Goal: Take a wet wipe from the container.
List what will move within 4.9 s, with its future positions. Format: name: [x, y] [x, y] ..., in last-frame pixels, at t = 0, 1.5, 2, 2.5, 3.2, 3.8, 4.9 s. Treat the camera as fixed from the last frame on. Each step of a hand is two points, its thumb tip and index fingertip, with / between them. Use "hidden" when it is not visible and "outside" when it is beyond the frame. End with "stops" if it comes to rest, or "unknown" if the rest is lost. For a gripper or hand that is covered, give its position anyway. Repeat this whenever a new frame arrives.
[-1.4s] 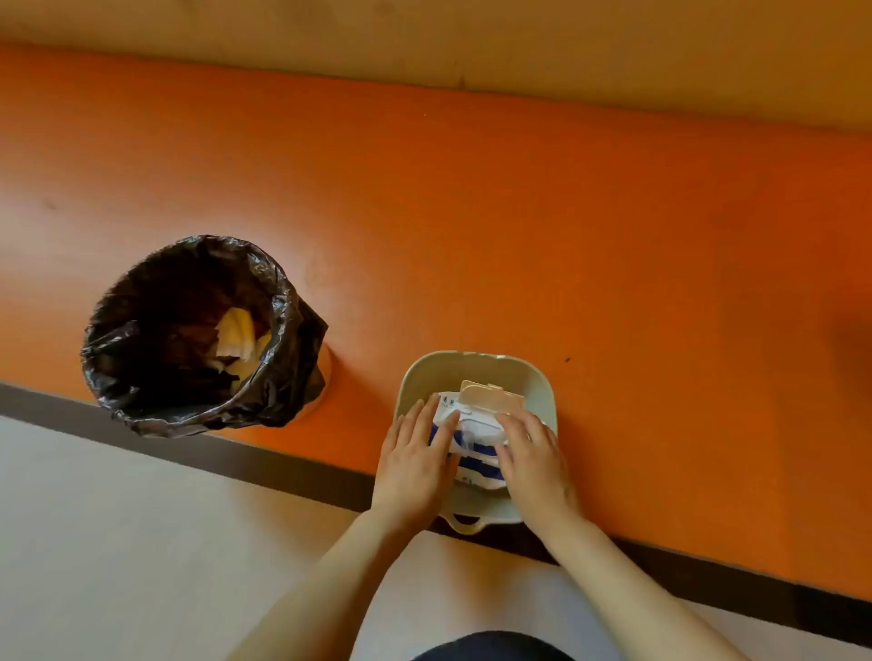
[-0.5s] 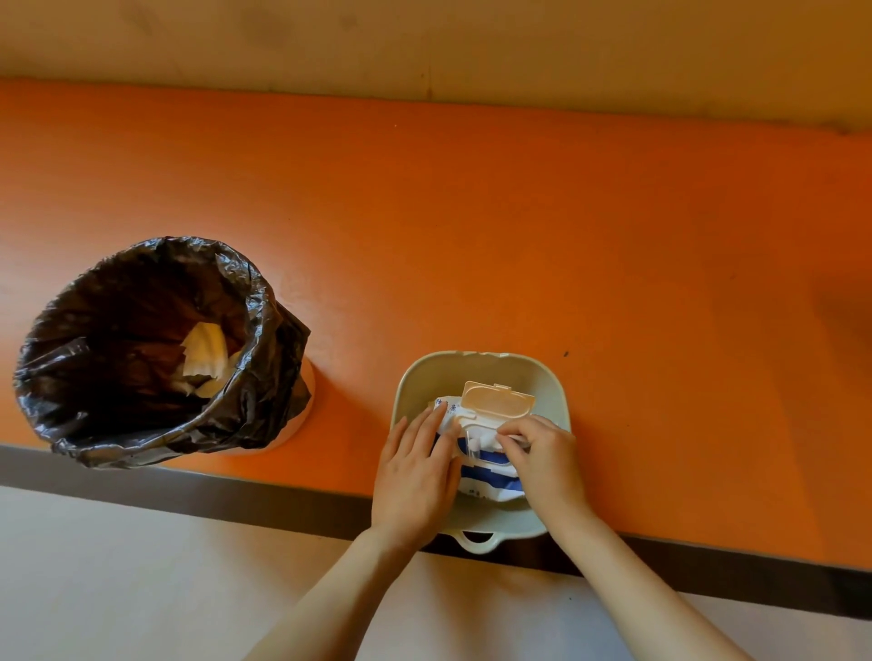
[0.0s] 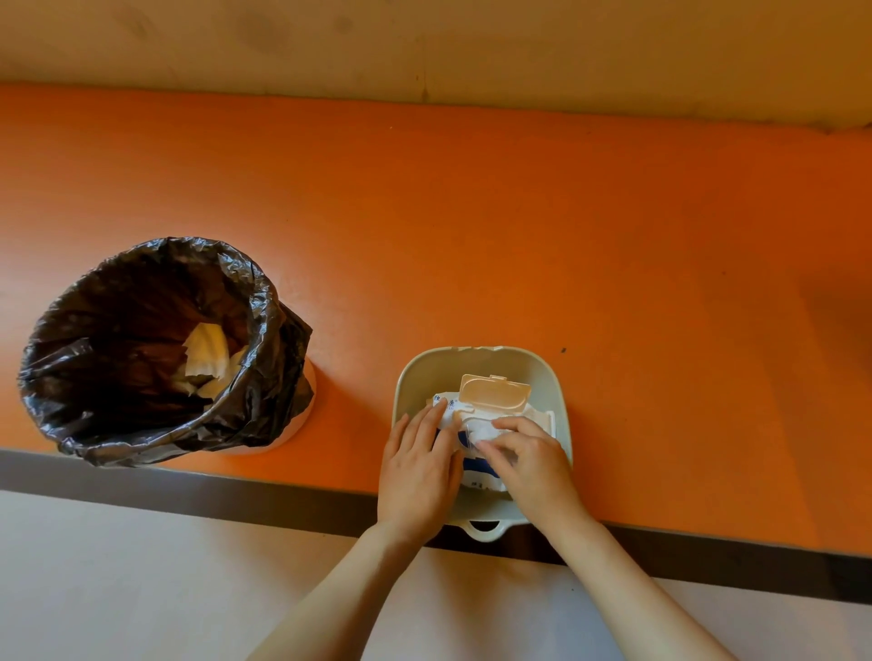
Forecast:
white wet wipe: [480, 431] [489, 422] [490, 404] [507, 384] [550, 350] [513, 392] [705, 342]
blue and white wet wipe pack: [485, 443] [487, 443] [482, 434] [495, 425] [503, 429] [491, 426] [629, 389]
left hand: [453, 450]/[452, 421] [453, 449]/[455, 424] [447, 444]/[452, 423] [448, 424]/[447, 378] [464, 434]/[467, 409] [449, 438]/[451, 415] [535, 374]/[512, 330]
right hand: [483, 441]/[484, 441] [509, 414]/[513, 394] [513, 389]/[512, 384] [525, 366]/[526, 358] [571, 316]/[583, 303] [507, 410]/[507, 400] [739, 413]/[713, 359]

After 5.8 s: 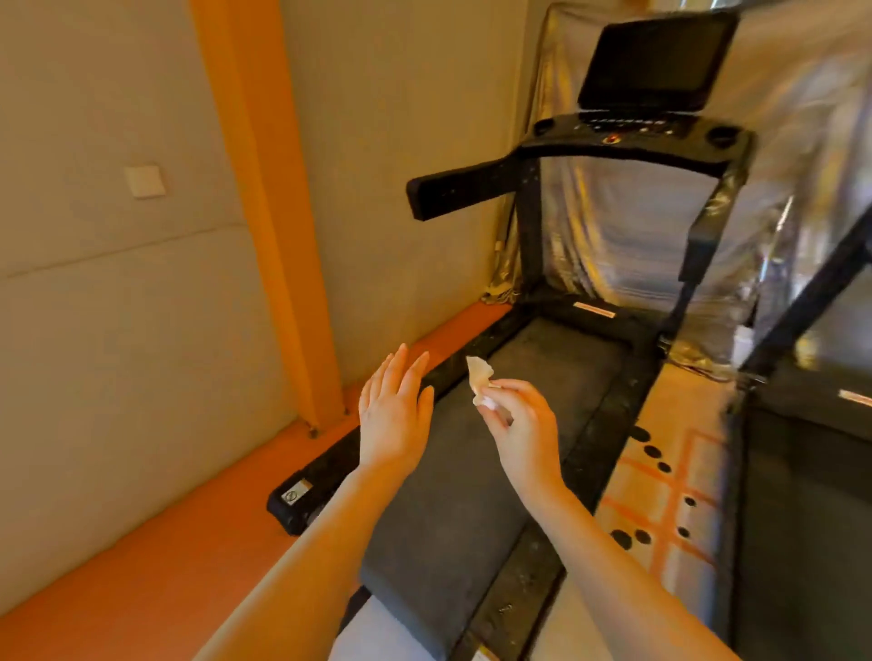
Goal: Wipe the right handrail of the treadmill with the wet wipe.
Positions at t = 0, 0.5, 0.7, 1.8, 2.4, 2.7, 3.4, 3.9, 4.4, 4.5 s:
white wet wipe: [480, 377] [724, 299] [779, 268] [747, 191] [724, 182] [724, 181] [733, 174] [731, 170] [729, 179] [726, 179]
left hand: [427, 382]/[422, 348] [681, 299]/[683, 271] [725, 264]/[725, 241] [736, 188]/[735, 175] [730, 189]/[727, 183] [730, 189]/[729, 183] [731, 189]/[730, 183] [733, 188]/[732, 182] [735, 196]/[733, 185] [734, 196]/[733, 185]
right hand: [481, 413]/[480, 392] [719, 318]/[723, 307] [771, 281]/[772, 276] [750, 197]/[744, 200] [729, 180]/[729, 180] [729, 185]/[725, 180] [734, 185]/[730, 175] [729, 181]/[732, 168] [726, 194]/[725, 182] [723, 192]/[720, 180]

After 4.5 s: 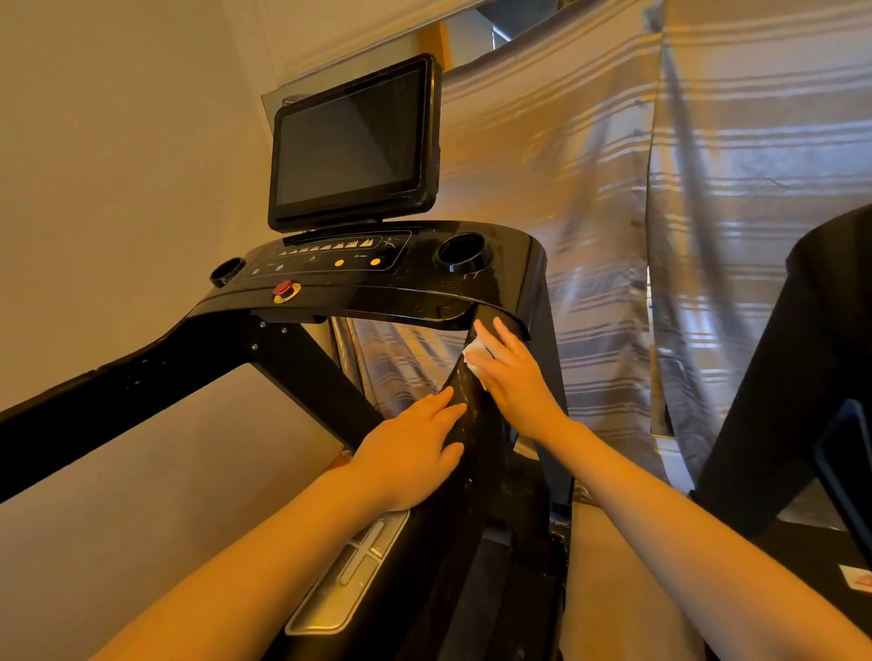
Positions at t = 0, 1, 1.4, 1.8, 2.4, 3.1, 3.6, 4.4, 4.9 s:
white wet wipe: [474, 353] [468, 363] [470, 355] [480, 326] [483, 324] [477, 338] [496, 372] [491, 328] [481, 328]
left hand: [465, 438]/[467, 393] [464, 437]/[469, 394] [463, 436]/[470, 394] [464, 438]/[472, 393] [476, 421]/[469, 373] stops
right hand: [479, 381]/[464, 358] [478, 383]/[461, 353] [476, 380]/[464, 349] [482, 333]/[475, 310] [482, 338]/[482, 312] [477, 347]/[472, 320] [487, 378]/[500, 351] [490, 338]/[495, 312] [482, 341]/[481, 315]

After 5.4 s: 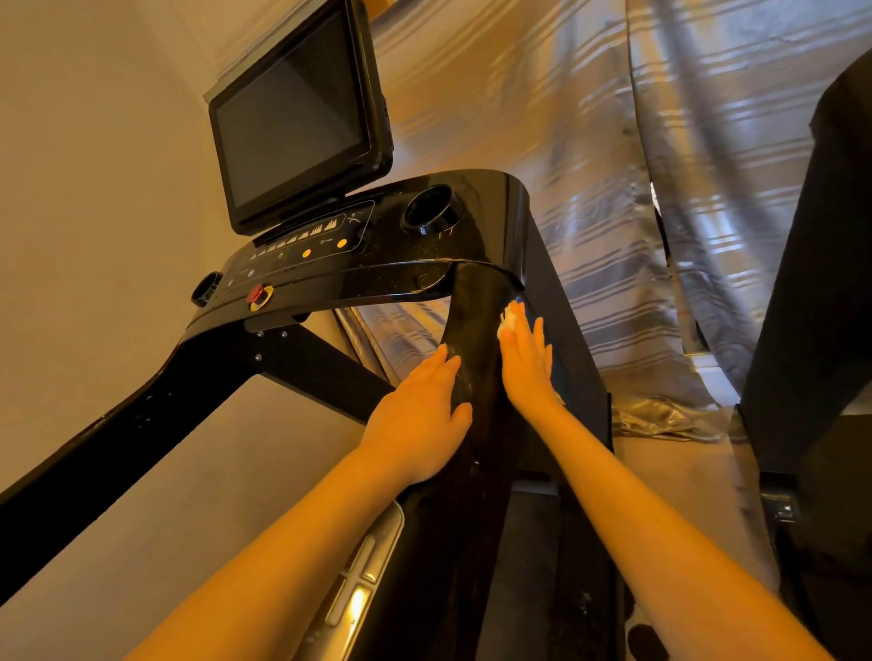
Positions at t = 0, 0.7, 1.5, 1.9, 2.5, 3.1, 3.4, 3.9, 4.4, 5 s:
white wet wipe: [508, 319] [503, 376] [513, 372] [518, 351] [519, 345] [518, 396] [518, 390] [509, 430] [506, 467] [497, 457]
left hand: [471, 396]/[460, 344] [470, 398]/[458, 346] [473, 396]/[460, 343] [471, 398]/[461, 344] [473, 398]/[462, 343] [472, 397]/[463, 344] [472, 398]/[463, 343] [471, 397]/[462, 345] [458, 455]/[445, 386] [459, 452]/[447, 385]
right hand: [503, 320]/[515, 301] [501, 383]/[509, 354] [509, 381]/[523, 358] [513, 358]/[523, 343] [514, 355]/[520, 338] [510, 403]/[526, 380] [508, 397]/[525, 379] [495, 441]/[513, 413] [489, 480]/[509, 446] [501, 454]/[501, 428]

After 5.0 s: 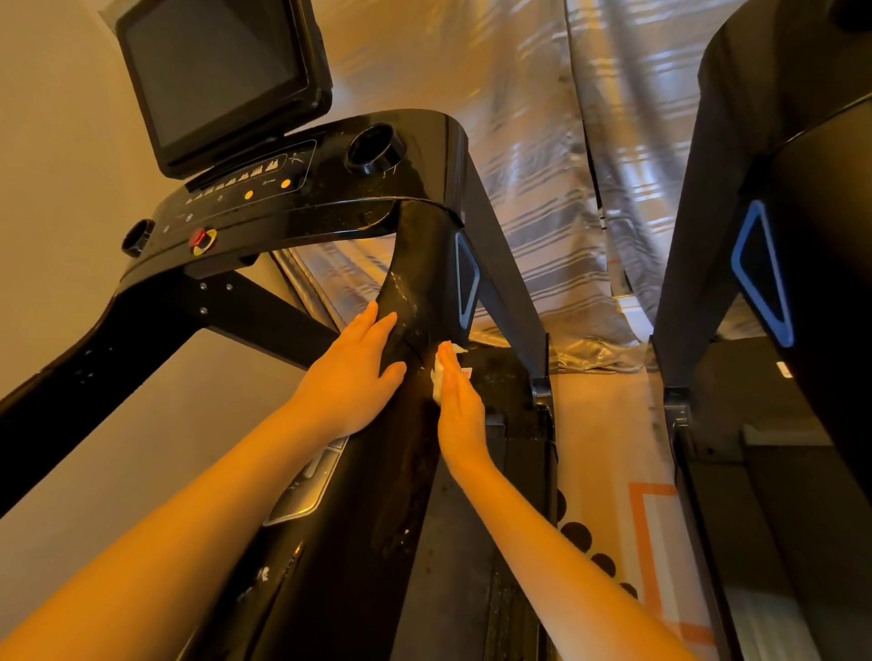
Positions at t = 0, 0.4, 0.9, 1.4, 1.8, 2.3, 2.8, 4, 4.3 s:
white wet wipe: [441, 368] [430, 364] [427, 348] [427, 331] [416, 307] [403, 289] [396, 278] [381, 299] [374, 304]
left hand: [407, 358]/[395, 305] [406, 357]/[395, 305] [408, 356]/[397, 304] [407, 357]/[395, 304] [405, 370]/[387, 314] [404, 366]/[388, 310] [399, 369]/[387, 310] [382, 400]/[372, 340] [380, 401]/[370, 341]
right hand: [444, 364]/[444, 346] [428, 382]/[436, 348] [423, 368]/[428, 333] [421, 350]/[426, 315] [414, 331]/[409, 295] [411, 314]/[394, 284] [404, 299]/[386, 279] [394, 313]/[372, 299] [385, 317]/[364, 309]

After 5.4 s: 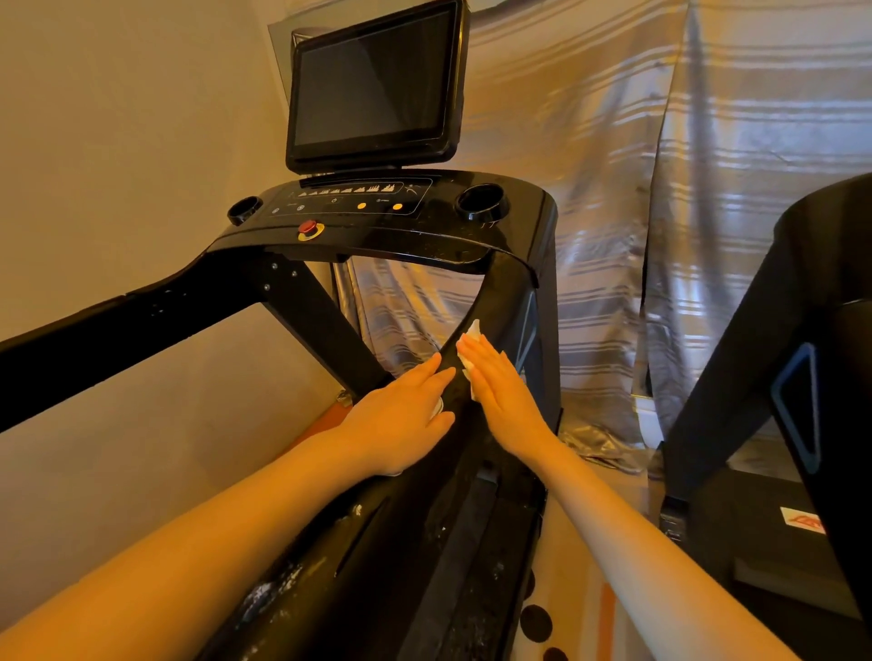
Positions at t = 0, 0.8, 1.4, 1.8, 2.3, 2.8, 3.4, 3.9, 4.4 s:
white wet wipe: [470, 348] [455, 343] [457, 371] [471, 369] [466, 392] [471, 411] [470, 434] [468, 454] [463, 481]
left hand: [458, 408]/[457, 357] [427, 455]/[434, 397] [426, 454]/[434, 397] [428, 454]/[442, 399] [427, 454]/[444, 402] [425, 459]/[443, 409] [427, 456]/[442, 405] stops
right hand: [471, 370]/[460, 340] [460, 358]/[445, 339] [453, 403]/[451, 368] [462, 391]/[475, 357] [456, 413]/[472, 378] [458, 428]/[477, 396] [459, 454]/[477, 421] [454, 467]/[476, 433] [450, 494]/[472, 460]

